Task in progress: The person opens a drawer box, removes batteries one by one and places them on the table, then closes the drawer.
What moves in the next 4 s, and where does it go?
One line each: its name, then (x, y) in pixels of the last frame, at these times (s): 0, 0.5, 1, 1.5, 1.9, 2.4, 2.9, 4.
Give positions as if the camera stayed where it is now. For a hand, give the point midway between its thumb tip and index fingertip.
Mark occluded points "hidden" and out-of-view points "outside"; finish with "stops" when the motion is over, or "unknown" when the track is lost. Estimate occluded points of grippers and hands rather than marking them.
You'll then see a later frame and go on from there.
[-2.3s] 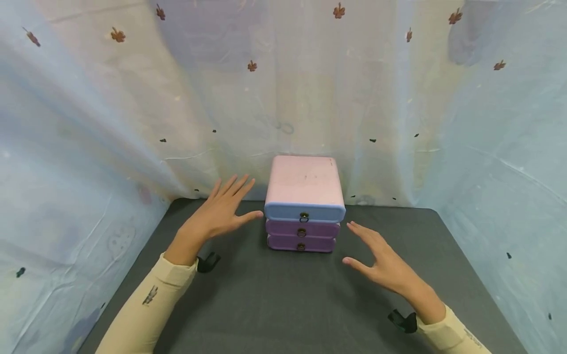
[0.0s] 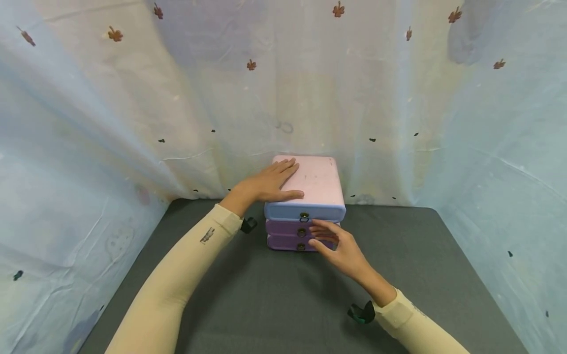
right hand: (307, 233) (305, 232) (304, 232) (300, 230) (299, 224) (298, 223) (299, 227) (300, 244)

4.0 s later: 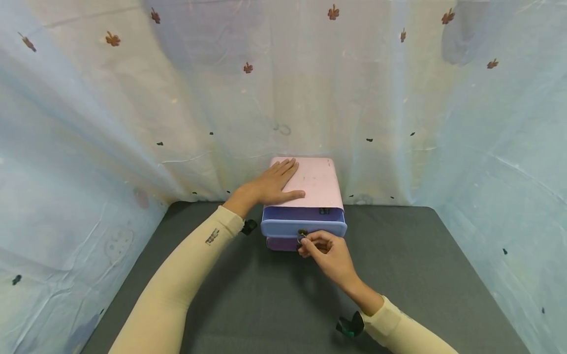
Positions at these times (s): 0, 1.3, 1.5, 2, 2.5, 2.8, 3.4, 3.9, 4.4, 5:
blue plastic drawer with ring pull: (304, 222) (303, 229) (303, 230) (303, 233) (303, 236) (303, 237) (304, 240) stops
green and yellow battery: (322, 209) (323, 215) (323, 216) (322, 220) (323, 225) (323, 227) (324, 231) (325, 234) stops
green and yellow battery: (328, 209) (328, 215) (328, 216) (328, 220) (329, 225) (330, 227) (330, 231) (331, 234) stops
right hand: (299, 244) (300, 257) (300, 258) (300, 264) (300, 272) (300, 276) (300, 282) (301, 287) (301, 289) (301, 291)

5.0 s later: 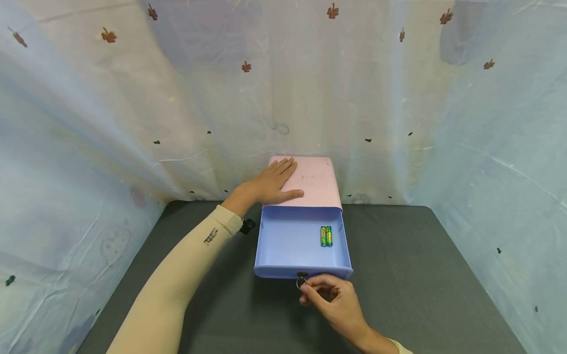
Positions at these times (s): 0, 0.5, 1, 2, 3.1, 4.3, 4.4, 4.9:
right hand: (300, 291) (299, 292) (300, 292) (300, 293) (301, 294) (312, 296) (315, 291) (331, 256)

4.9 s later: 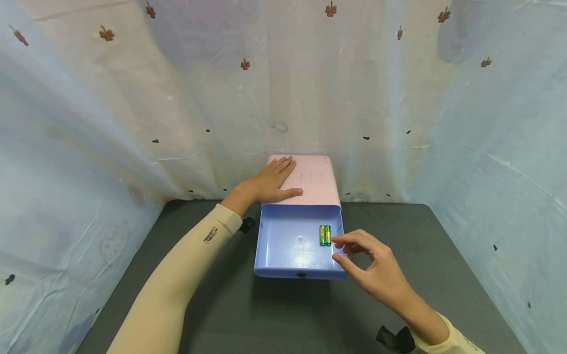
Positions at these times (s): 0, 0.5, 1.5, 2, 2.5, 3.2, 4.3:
right hand: (330, 253) (330, 236) (322, 236) stops

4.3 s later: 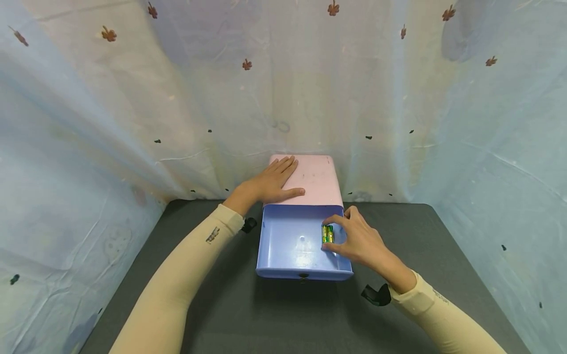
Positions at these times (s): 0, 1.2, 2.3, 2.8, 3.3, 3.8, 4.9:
green and yellow battery: (325, 235) (325, 234) (325, 228) (334, 223) (349, 220) (359, 225) (365, 234)
right hand: (320, 237) (321, 237) (322, 231) (330, 227) (347, 223) (357, 227) (362, 237)

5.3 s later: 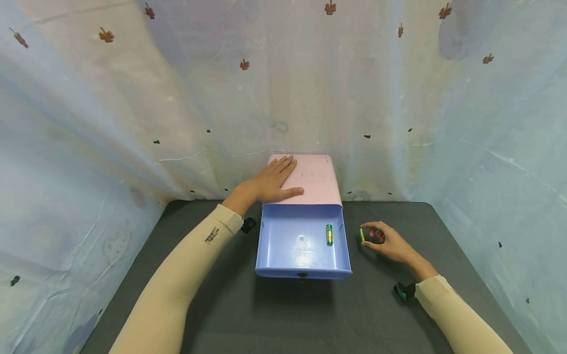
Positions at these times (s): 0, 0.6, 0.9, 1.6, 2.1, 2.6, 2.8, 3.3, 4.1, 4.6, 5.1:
right hand: (360, 238) (358, 239) (358, 240) (358, 239) (360, 238) (358, 232) (356, 229) (353, 225) (342, 226) (334, 231) (329, 233)

